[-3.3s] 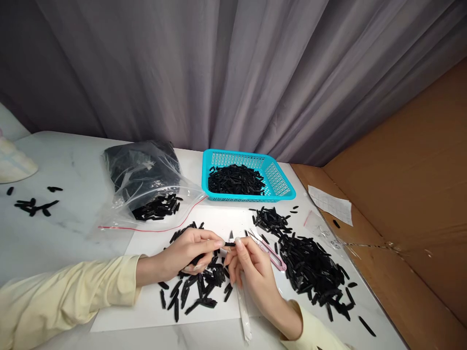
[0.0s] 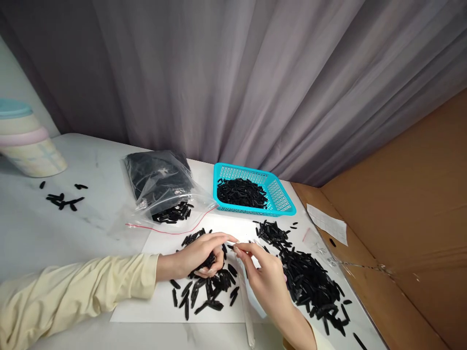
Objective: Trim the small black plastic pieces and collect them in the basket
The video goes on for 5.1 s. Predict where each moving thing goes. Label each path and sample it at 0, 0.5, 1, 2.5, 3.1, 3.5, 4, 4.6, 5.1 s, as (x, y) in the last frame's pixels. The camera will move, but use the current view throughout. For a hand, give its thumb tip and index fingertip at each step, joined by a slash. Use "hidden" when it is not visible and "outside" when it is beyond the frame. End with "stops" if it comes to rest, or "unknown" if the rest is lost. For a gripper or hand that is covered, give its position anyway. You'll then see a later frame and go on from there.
small black plastic piece: (231, 247) (233, 254) (237, 257) (234, 252) (249, 226) hidden hidden hidden hidden
left hand: (230, 238)/(238, 244) (226, 246)/(236, 238) (236, 254)/(227, 268) (234, 246)/(215, 269) (231, 234)/(240, 250) (223, 224)/(222, 255) (225, 220)/(213, 256) (237, 253)/(241, 253) (228, 250)/(238, 249)
right hand: (238, 250)/(232, 254) (234, 259)/(230, 247) (236, 257)/(237, 263) (242, 260)/(233, 253) (254, 232)/(249, 226) (223, 239)/(212, 239) (219, 247)/(207, 252) (232, 264)/(228, 265) (236, 260)/(230, 263)

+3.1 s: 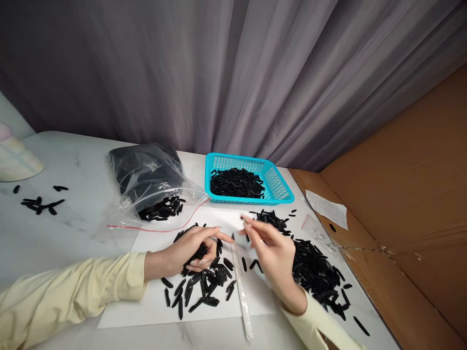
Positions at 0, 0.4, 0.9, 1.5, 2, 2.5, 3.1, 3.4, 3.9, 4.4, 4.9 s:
handful of black plastic pieces: (198, 253) (198, 250) (196, 253) (204, 263) (204, 260) (204, 260) (204, 264) (205, 263) (199, 255) (196, 258) (203, 261)
small black plastic piece: hidden hidden hidden (222, 256) (222, 254) (222, 254) (221, 256) (223, 252) (267, 233) hidden hidden
left hand: (223, 228)/(234, 243) (215, 217)/(215, 250) (217, 214)/(204, 253) (230, 247)/(236, 246) (222, 245)/(233, 242) (222, 245)/(233, 240) (227, 246)/(234, 238) (226, 243)/(234, 238) (219, 224)/(233, 237) (214, 216)/(198, 261) (225, 242)/(235, 238)
right hand: (248, 224)/(243, 218) (213, 234)/(201, 235) (210, 242)/(197, 249) (224, 259)/(221, 260) (228, 255)/(223, 258) (228, 252)/(223, 258) (225, 257)/(224, 255) (230, 252)/(227, 252) (273, 240)/(267, 239) (208, 246)/(196, 252) (228, 257)/(226, 255)

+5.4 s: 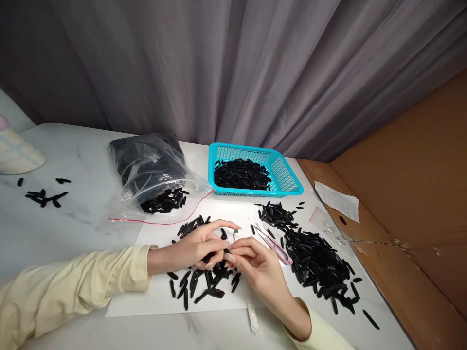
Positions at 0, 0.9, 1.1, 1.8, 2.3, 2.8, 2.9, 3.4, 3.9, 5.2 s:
right hand: (226, 255)/(230, 252) (231, 254)/(244, 261) (229, 255)/(240, 262) (234, 248)/(230, 251) (235, 245)/(230, 253) (238, 247)/(231, 247) (238, 247)/(231, 245) (237, 248)/(234, 244) (234, 251)/(233, 246) (236, 245)/(232, 251)

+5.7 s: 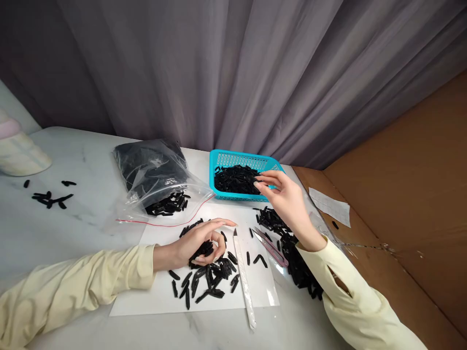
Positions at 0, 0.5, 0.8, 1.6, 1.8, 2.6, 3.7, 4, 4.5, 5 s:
handful of black plastic pieces: (204, 249) (205, 257) (208, 256) (209, 259) (208, 260) (203, 255) (203, 255) (203, 255) (202, 248) (201, 248)
small black plastic piece: hidden hidden (233, 243) (231, 250) (232, 244) (233, 244) (233, 242) (232, 242) (257, 211) hidden
left hand: (225, 222)/(238, 227) (230, 227)/(239, 233) (232, 230)/(240, 233) (235, 244)/(241, 229) (234, 244)/(237, 220) (230, 239)/(232, 219) (231, 240)/(234, 217) (232, 241)/(235, 219) (220, 218)/(237, 221) (221, 215)/(234, 229)
right hand: (257, 184)/(262, 178) (210, 254)/(208, 265) (238, 235)/(235, 245) (238, 242)/(234, 250) (235, 251)/(227, 241) (238, 247)/(231, 245) (238, 248)/(229, 241) (237, 246)/(229, 241) (259, 217)/(254, 211) (209, 244)/(200, 241)

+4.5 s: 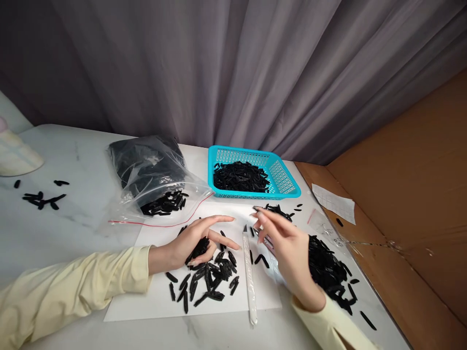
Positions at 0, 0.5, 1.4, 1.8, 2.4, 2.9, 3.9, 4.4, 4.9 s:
handful of black plastic pieces: (200, 248) (198, 249) (207, 255) (209, 255) (209, 260) (209, 255) (209, 258) stops
small black plastic piece: hidden hidden (229, 242) (230, 244) (231, 248) (251, 241) (238, 243) stops
left hand: (219, 216)/(236, 220) (219, 213)/(233, 228) (234, 231)/(240, 238) (233, 237)/(239, 228) (234, 244)/(239, 227) (234, 236)/(226, 241) (233, 240)/(236, 259) (233, 240)/(240, 255) (233, 244)/(243, 243)
right hand: (259, 215)/(254, 208) (206, 245)/(196, 243) (235, 241)/(230, 241) (234, 247)/(235, 229) (238, 252)/(227, 241) (255, 241)/(249, 241) (245, 238)/(245, 241) (246, 239)/(245, 240) (246, 243)/(245, 241)

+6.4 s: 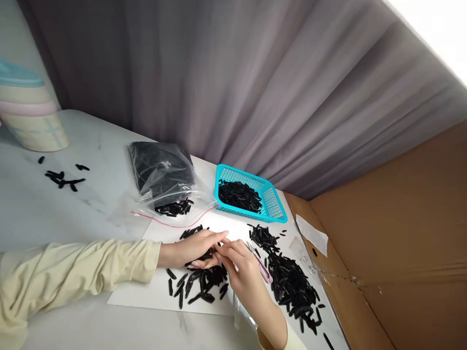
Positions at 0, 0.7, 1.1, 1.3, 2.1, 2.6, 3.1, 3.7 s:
left hand: (230, 231)/(230, 255) (235, 248)/(231, 258) (234, 253)/(231, 264) (233, 251)/(230, 264) (234, 250)/(227, 265) (232, 251)/(227, 266) (233, 251)/(233, 259) (230, 256)/(232, 255)
right hand: (221, 252)/(210, 251) (230, 257)/(233, 261) (237, 259)/(235, 263) (239, 258)/(234, 255) (243, 259)/(234, 253) (242, 260)/(234, 255) (238, 262)/(234, 252) (237, 259)/(239, 252)

